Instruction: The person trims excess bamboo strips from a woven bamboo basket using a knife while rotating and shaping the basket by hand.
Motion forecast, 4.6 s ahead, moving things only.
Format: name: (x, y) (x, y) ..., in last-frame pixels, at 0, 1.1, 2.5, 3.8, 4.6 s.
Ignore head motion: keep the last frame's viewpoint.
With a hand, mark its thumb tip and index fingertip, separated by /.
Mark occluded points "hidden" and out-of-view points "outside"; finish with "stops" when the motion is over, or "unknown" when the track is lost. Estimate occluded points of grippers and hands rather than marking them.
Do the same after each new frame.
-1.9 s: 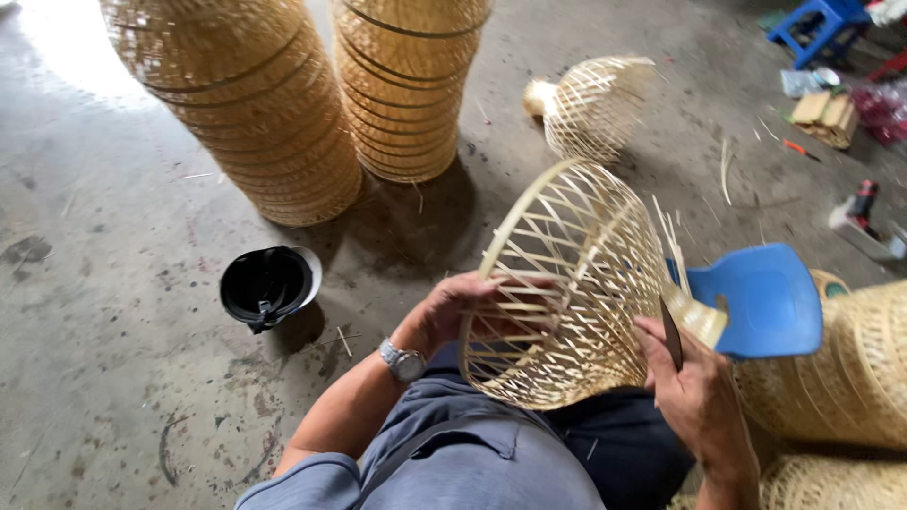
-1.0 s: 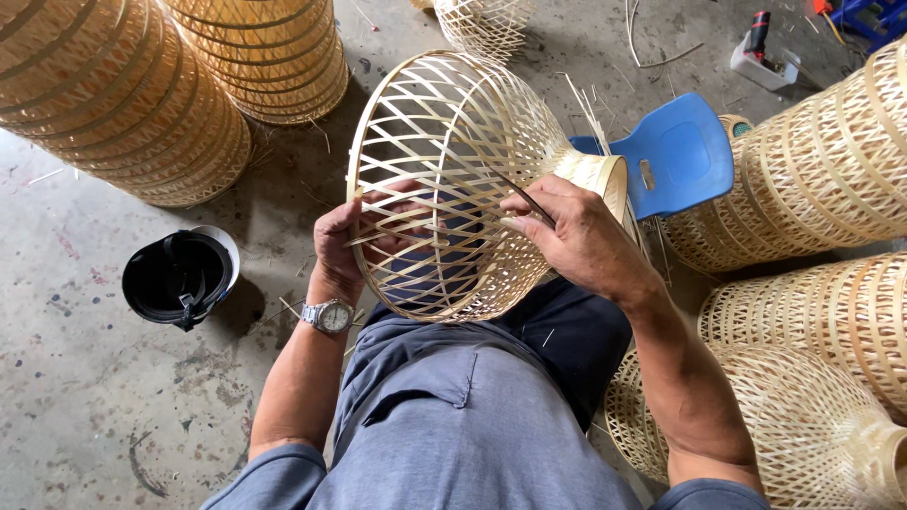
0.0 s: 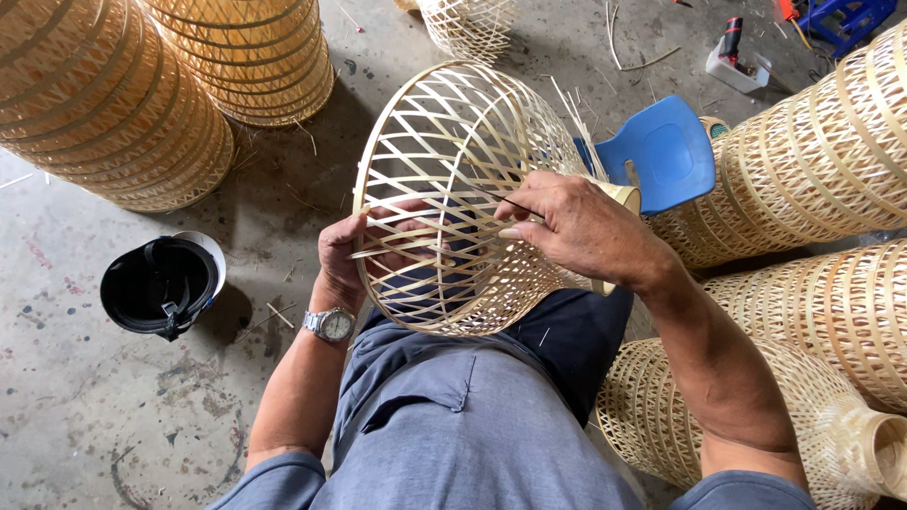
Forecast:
woven bamboo basket: (479, 203) (492, 211) (500, 205) (504, 206) (529, 201)
knife with wooden handle: (533, 213) (530, 219) (551, 213) (520, 221) (569, 222)
left hand: (357, 215)/(424, 202) (374, 199)/(453, 211) (385, 212)/(412, 210) (386, 213)/(414, 214) (444, 125)/(470, 145)
right hand: (506, 235)/(504, 216) (508, 242)/(513, 235) (528, 228)/(528, 215) (506, 234)/(521, 227) (555, 239)/(573, 236)

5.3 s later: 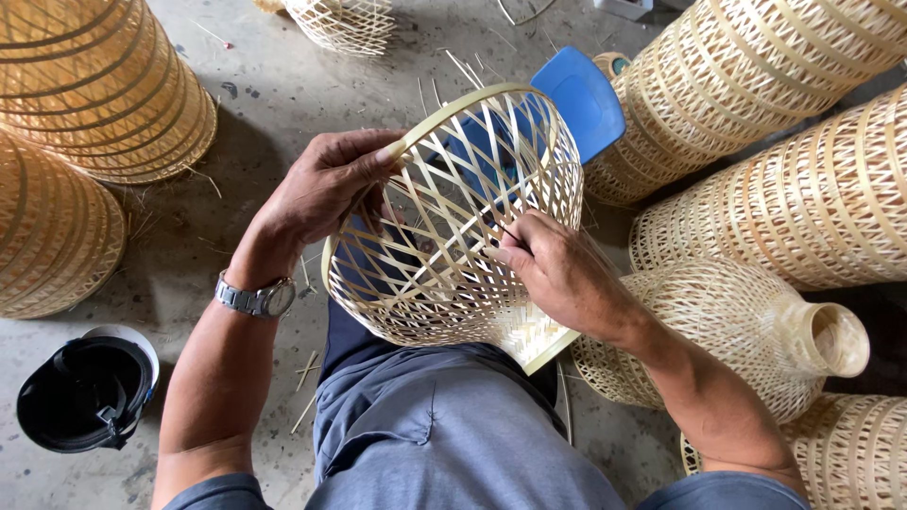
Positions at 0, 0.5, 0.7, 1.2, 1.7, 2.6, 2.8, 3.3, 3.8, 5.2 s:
woven bamboo basket: (465, 229) (460, 228) (466, 225) (463, 227) (461, 225) (450, 220) (446, 219) (440, 209) (439, 207) (481, 209)
knife with wooden handle: (516, 238) (510, 240) (509, 242) (522, 249) (535, 242) (543, 222) (538, 220) (523, 201) (511, 191) (621, 272)
left hand: (390, 154)/(413, 138) (401, 160)/(408, 128) (441, 193)/(389, 119) (451, 208)/(390, 120) (448, 208)/(388, 124) (434, 184)/(380, 114) (431, 180)/(377, 112) (415, 159)/(363, 103) (412, 157)/(361, 100) (361, 206)/(390, 186)
right hand: (499, 251)/(515, 252) (493, 252)/(507, 250) (494, 255)/(502, 253) (491, 262)/(495, 259) (497, 249)/(497, 254) (508, 228)/(503, 227) (500, 226)/(496, 228) (489, 204)/(492, 209) (486, 196)/(489, 205) (582, 266)/(621, 209)

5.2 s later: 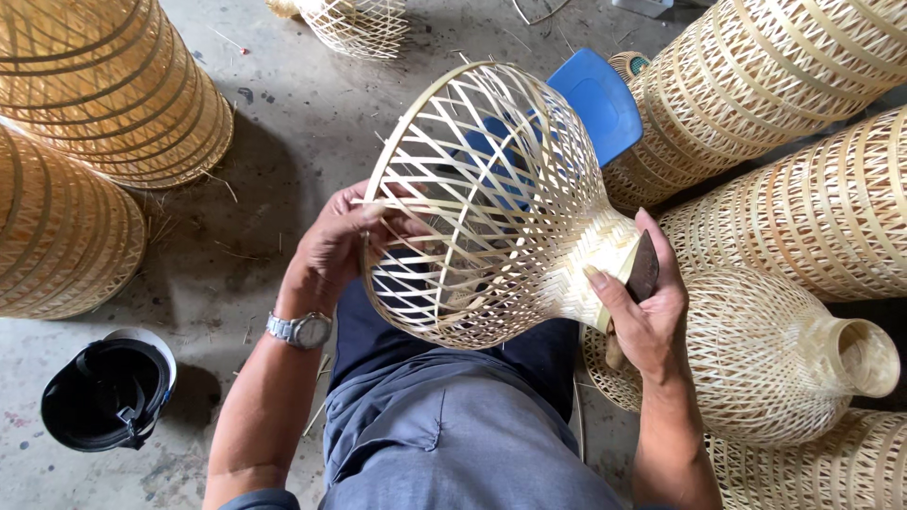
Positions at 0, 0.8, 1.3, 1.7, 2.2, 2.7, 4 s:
woven bamboo basket: (496, 215) (507, 230) (474, 217) (452, 215) (460, 216) (476, 217) (477, 212)
knife with wooden handle: (638, 283) (642, 305) (653, 333) (603, 347) (536, 290) (529, 288) hidden
left hand: (378, 210)/(407, 190) (431, 217)/(439, 195) (388, 222)/(391, 200) (354, 229)/(356, 205) (373, 249)/(373, 220) (399, 261)/(397, 227) (414, 265)/(412, 229)
right hand: (598, 276)/(640, 219) (604, 294)/(641, 243) (656, 304)/(637, 285) (611, 325)/(596, 313) (551, 322)/(556, 329) (545, 314)/(550, 325) (554, 314)/(564, 316)

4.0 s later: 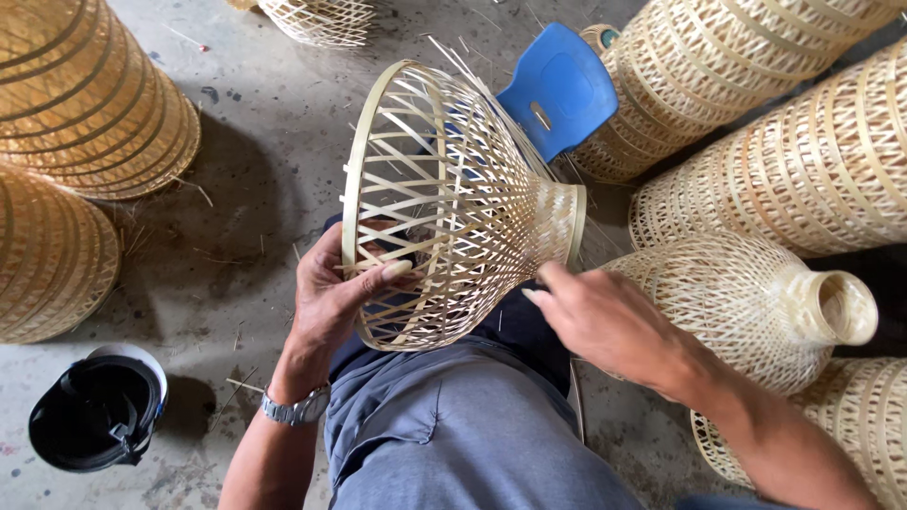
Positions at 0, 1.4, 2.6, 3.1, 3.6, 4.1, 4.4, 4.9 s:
woven bamboo basket: (453, 205) (440, 204) (468, 190) (484, 186) (484, 188) (505, 182) (517, 178) (514, 199)
knife with wooden handle: hidden (661, 174) (621, 249) (635, 262) (626, 269) (651, 266) (660, 256) (662, 261)
left hand: (394, 266)/(389, 229) (330, 226)/(363, 226) (366, 228)/(362, 199) (372, 225)/(370, 201) (368, 216)/(374, 203) (389, 217)/(401, 175) (419, 212)/(416, 171) (402, 194)/(398, 182)
right hand: (541, 301)/(552, 302) (624, 168)/(627, 183) (578, 241)/(578, 238) (590, 252)/(590, 246) (586, 259)/(584, 256) (610, 249)/(612, 246) (619, 238)/(620, 236) (615, 245)/(619, 247)

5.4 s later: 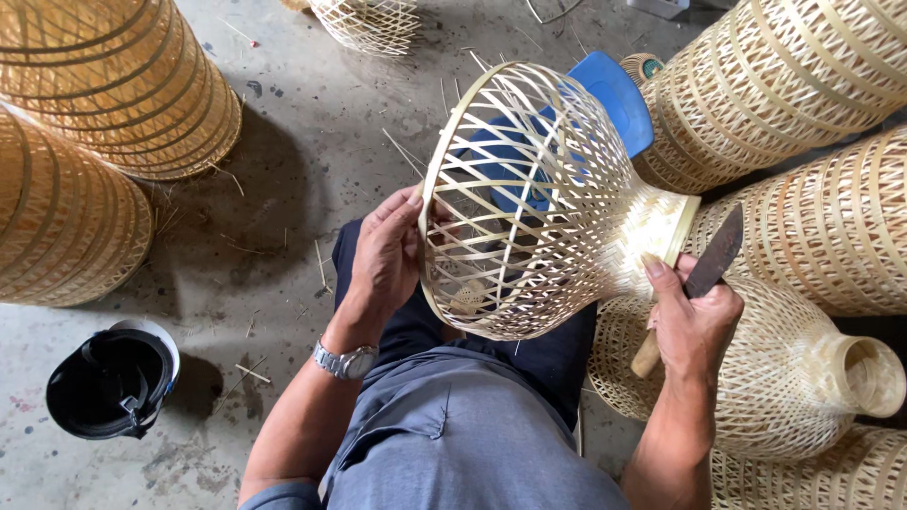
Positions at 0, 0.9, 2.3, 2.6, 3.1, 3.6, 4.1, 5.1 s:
woven bamboo basket: (546, 203) (538, 199) (495, 141) (490, 140) (479, 136) (488, 138) (485, 147) (488, 152)
knife with wooden handle: (694, 286) (677, 285) (647, 201) (642, 198) (615, 228) (610, 239) (606, 245) (606, 252)
left hand: (413, 195)/(436, 187) (443, 211)/(434, 170) (251, 13)/outside (377, 144)/(352, 105) (343, 159)/(345, 139) (355, 180)/(353, 153) (359, 181)/(357, 158) (370, 186)/(368, 163)
right hand: (650, 262)/(657, 258) (638, 261)/(643, 255) (607, 177)/(611, 175) (604, 170)/(604, 175) (579, 206)/(584, 213) (578, 218)/(582, 218) (577, 220)/(579, 232) (577, 227)/(579, 239)

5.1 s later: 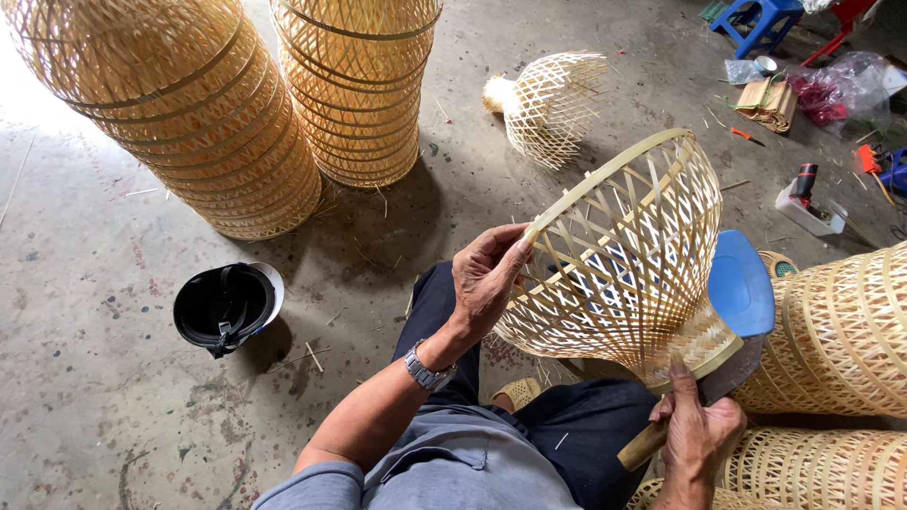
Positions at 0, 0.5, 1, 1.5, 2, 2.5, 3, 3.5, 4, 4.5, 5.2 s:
woven bamboo basket: (626, 262) (635, 260) (636, 263) (636, 264) (636, 261) (643, 251) (676, 253) (650, 272) (663, 279) (660, 278) (634, 301)
knife with wooden handle: (697, 399) (707, 402) (722, 403) (723, 403) (724, 403) (746, 385) (819, 364) (792, 368) (802, 397) (785, 425) (744, 439)
left hand: (525, 244)/(530, 227) (525, 249)/(530, 229) (531, 250)/(537, 231) (527, 250)/(533, 233) (527, 252)/(530, 233) (522, 240)/(526, 225) (528, 250)/(545, 233) (544, 245)/(546, 238) (547, 280)/(553, 249) (533, 289)/(543, 257) (527, 255)/(545, 240)
right hand: (677, 362)/(672, 376) (690, 364)/(683, 372) (706, 363)/(702, 370) (702, 364)/(696, 377) (705, 366)/(701, 372) (717, 351)/(722, 361) (775, 324)/(771, 331) (749, 329)/(751, 335) (759, 356)/(764, 362) (754, 378)/(745, 392) (718, 398)/(711, 411)

